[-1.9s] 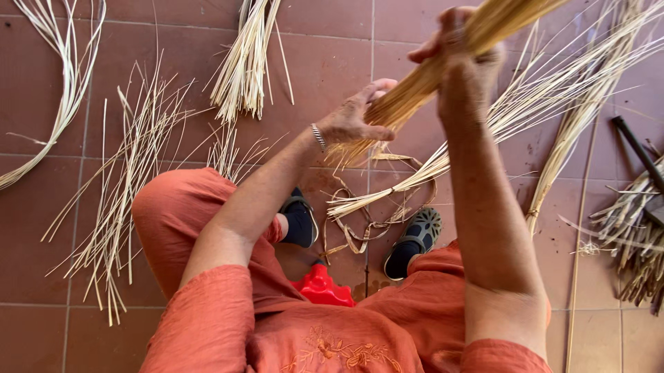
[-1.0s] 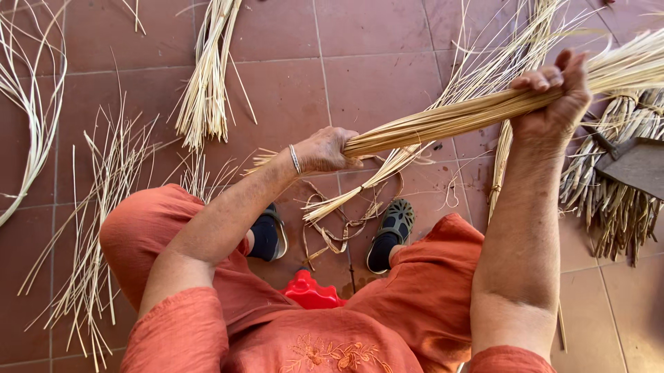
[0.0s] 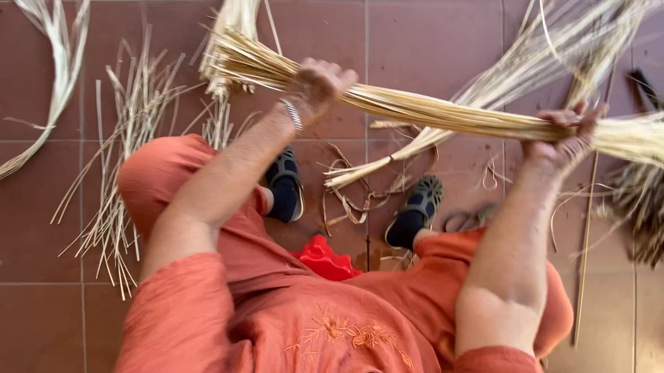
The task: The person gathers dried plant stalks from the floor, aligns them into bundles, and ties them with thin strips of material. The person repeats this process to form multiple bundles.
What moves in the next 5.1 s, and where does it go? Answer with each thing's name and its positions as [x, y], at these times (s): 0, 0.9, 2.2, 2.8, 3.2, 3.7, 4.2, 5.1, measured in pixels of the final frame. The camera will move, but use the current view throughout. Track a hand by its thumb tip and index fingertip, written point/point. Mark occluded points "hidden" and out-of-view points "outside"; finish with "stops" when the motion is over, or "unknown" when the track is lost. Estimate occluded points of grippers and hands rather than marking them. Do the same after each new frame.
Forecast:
thick bundle of golden stalks: [493, 123] [404, 115] hidden [371, 88] [363, 60] [374, 86] [364, 67] [385, 56]
flat brown tying strip: hidden hidden [352, 180] [386, 74] [375, 70] [373, 68] [364, 60] [383, 33]
left hand: [348, 80]/[341, 79] [398, 129]/[434, 69] unknown
right hand: [612, 105]/[592, 103] [489, 96]/[457, 106] [360, 190]/[356, 180] [385, 95]/[389, 86] [384, 102]/[379, 96] [379, 92]/[378, 91] [382, 105]/[380, 98] [401, 17]/[416, 9]

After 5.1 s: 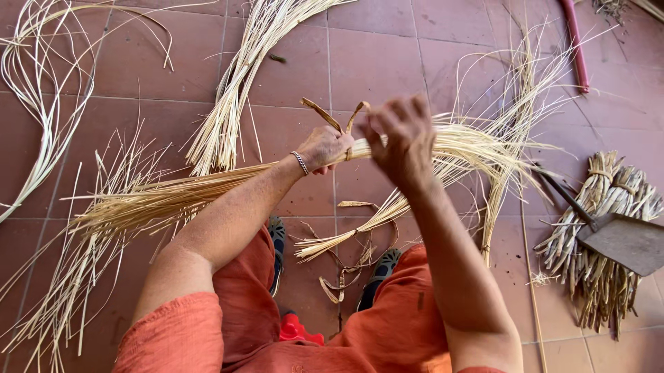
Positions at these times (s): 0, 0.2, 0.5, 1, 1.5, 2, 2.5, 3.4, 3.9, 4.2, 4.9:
thick bundle of golden stalks: [350, 150] [342, 139] [336, 143] [337, 151] [333, 145] [330, 149] [333, 150] [337, 138] [342, 152] [335, 140] [340, 133]
flat brown tying strip: [347, 135] [341, 125] [335, 131] [336, 134] [331, 142] [328, 146] [330, 145] [321, 127] [340, 150] [334, 141] [330, 123]
left hand: [353, 137]/[344, 158] [343, 126]/[337, 147] [331, 129]/[328, 149] [334, 140]/[327, 159] [334, 128]/[332, 150] [329, 134]/[324, 154] [328, 152]/[324, 157] [341, 119]/[338, 139] [350, 133]/[341, 155] [338, 124]/[334, 139] [340, 128]/[338, 138]
right hand: [360, 126]/[371, 122] [325, 200]/[332, 193] [344, 186]/[346, 174] [409, 110]/[399, 109] [331, 162]/[332, 144] [328, 161]/[324, 161] [339, 143]/[337, 162] [345, 144]/[345, 129] [343, 162]/[341, 157] [330, 188]/[338, 197] [353, 134]/[339, 151]

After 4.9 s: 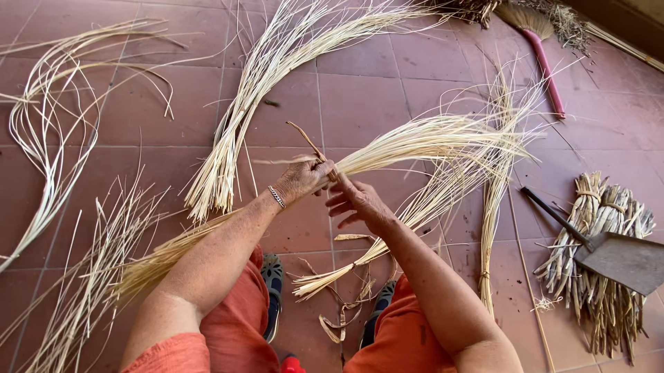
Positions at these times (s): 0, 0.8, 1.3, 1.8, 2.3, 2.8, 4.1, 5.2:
thick bundle of golden stalks: [334, 171] [336, 171] [340, 181] [348, 190] [355, 195] [373, 193] [348, 206] [428, 149]
flat brown tying strip: [324, 163] [315, 154] [328, 173] [333, 182] [345, 190] [360, 193] [345, 205] [430, 149]
left hand: [333, 167]/[332, 176] [329, 155]/[320, 160] [324, 177]/[334, 163] [326, 173]/[322, 170] [339, 182]/[337, 189] [343, 199]/[342, 191] [338, 199]/[336, 207] [290, 247]/[290, 240]
right hand: [346, 172]/[334, 188] [329, 165]/[325, 164] [329, 173]/[333, 171] [337, 187]/[340, 181] [348, 188]/[349, 183] [363, 183]/[362, 181] [354, 194]/[346, 191] [449, 135]/[436, 134]

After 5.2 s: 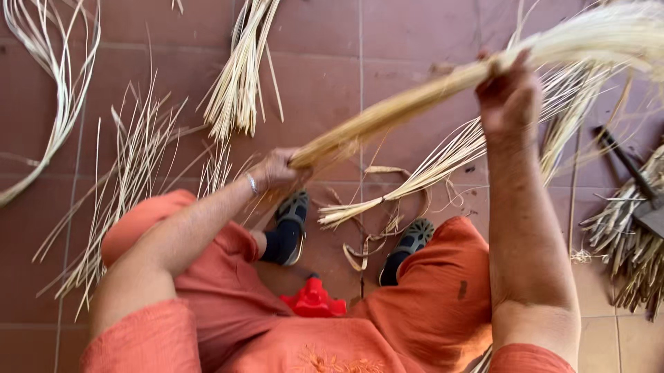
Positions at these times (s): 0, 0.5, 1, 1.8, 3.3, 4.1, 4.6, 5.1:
thick bundle of golden stalks: [490, 68] outside [332, 4] [333, 5] [333, 5] [331, 7] [300, 51] [300, 51]
slim pale stalk bundle tied at one end: [467, 145] [467, 145] [467, 145] [467, 145] [467, 145] [467, 145] [467, 145] [448, 148]
flat brown tying strip: [493, 68] [402, 25] outside outside stops
tied bundle of cream stalks: [249, 36] [249, 36] [249, 36] [257, 18] [270, 1] [289, 37] stops
left hand: [314, 172]/[314, 165] [317, 71]/[312, 77] [303, 109]/[285, 88] [268, 102]/[261, 88] [270, 88]/[268, 84] [286, 121]/[283, 106] [308, 139]/[307, 134] [343, 219]/[343, 200]
right hand: [525, 49]/[506, 47] [407, 75]/[399, 70] [399, 167]/[394, 167] [419, 201]/[414, 205] [427, 214]/[424, 217] [420, 223]/[415, 225] [438, 217]/[436, 212] [438, 224]/[437, 221]

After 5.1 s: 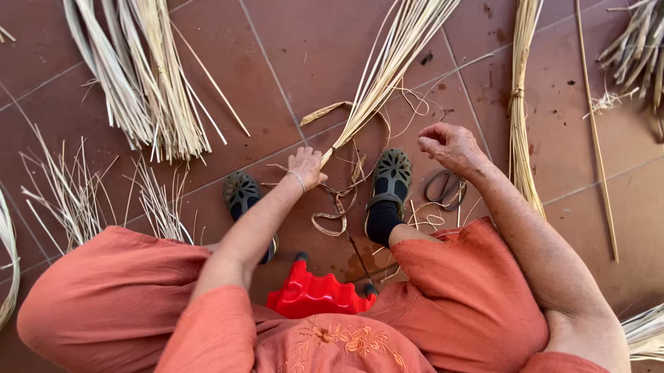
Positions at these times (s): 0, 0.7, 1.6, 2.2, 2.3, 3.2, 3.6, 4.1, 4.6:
slim pale stalk bundle tied at one end: [405, 41] [434, 29] [420, 69] [385, 94] [364, 91] [302, 89] [283, 101] [239, 90] [220, 73]
thin pale tying strip: [417, 103] [417, 103] [417, 103] [417, 103] [417, 103] [417, 103] [417, 103] [409, 97] [372, 75]
left hand: [327, 177]/[319, 157] [357, 171]/[360, 170] [277, 210]/[277, 188] [84, 198]/[81, 184] [82, 202]/[83, 183] [289, 114]/[282, 114] [278, 112]/[279, 127] [236, 100]/[226, 111] [228, 82]/[222, 88]
right hand: [423, 141]/[422, 136] [400, 105]/[389, 111] [432, 24]/[427, 23] outside outside [312, 57]/[296, 68] [313, 110]/[310, 90] [405, 119]/[411, 110] [386, 77]/[401, 61]

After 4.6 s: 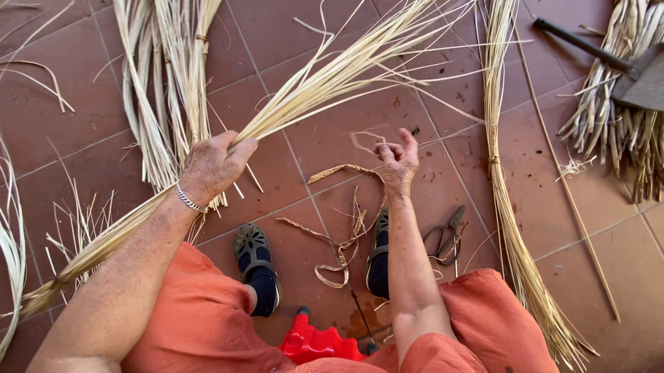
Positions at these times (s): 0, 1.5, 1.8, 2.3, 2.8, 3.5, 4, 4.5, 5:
slim pale stalk bundle tied at one end: [244, 138] [311, 117] [301, 121] [282, 119] [281, 122] [285, 133] [242, 130] [295, 129] [311, 137]
thin pale tying strip: [371, 142] [336, 130] [321, 146] [307, 149] [308, 152] [313, 162] [270, 162] [319, 149] [344, 146]
left hand: [250, 145]/[243, 150] [336, 123]/[332, 124] [321, 131]/[318, 129] [303, 131]/[301, 127] [304, 133]/[302, 132] [308, 143]/[305, 142] [266, 140]/[263, 140] [316, 143]/[315, 139] [325, 143]/[320, 139]
right hand: [384, 145]/[396, 132] [350, 121]/[347, 120] [340, 136]/[344, 122] [385, 142]/[384, 138] [395, 148]/[405, 120] [410, 122]/[406, 124] [533, 141]/[553, 119] [330, 155]/[322, 154] [352, 147]/[351, 145]

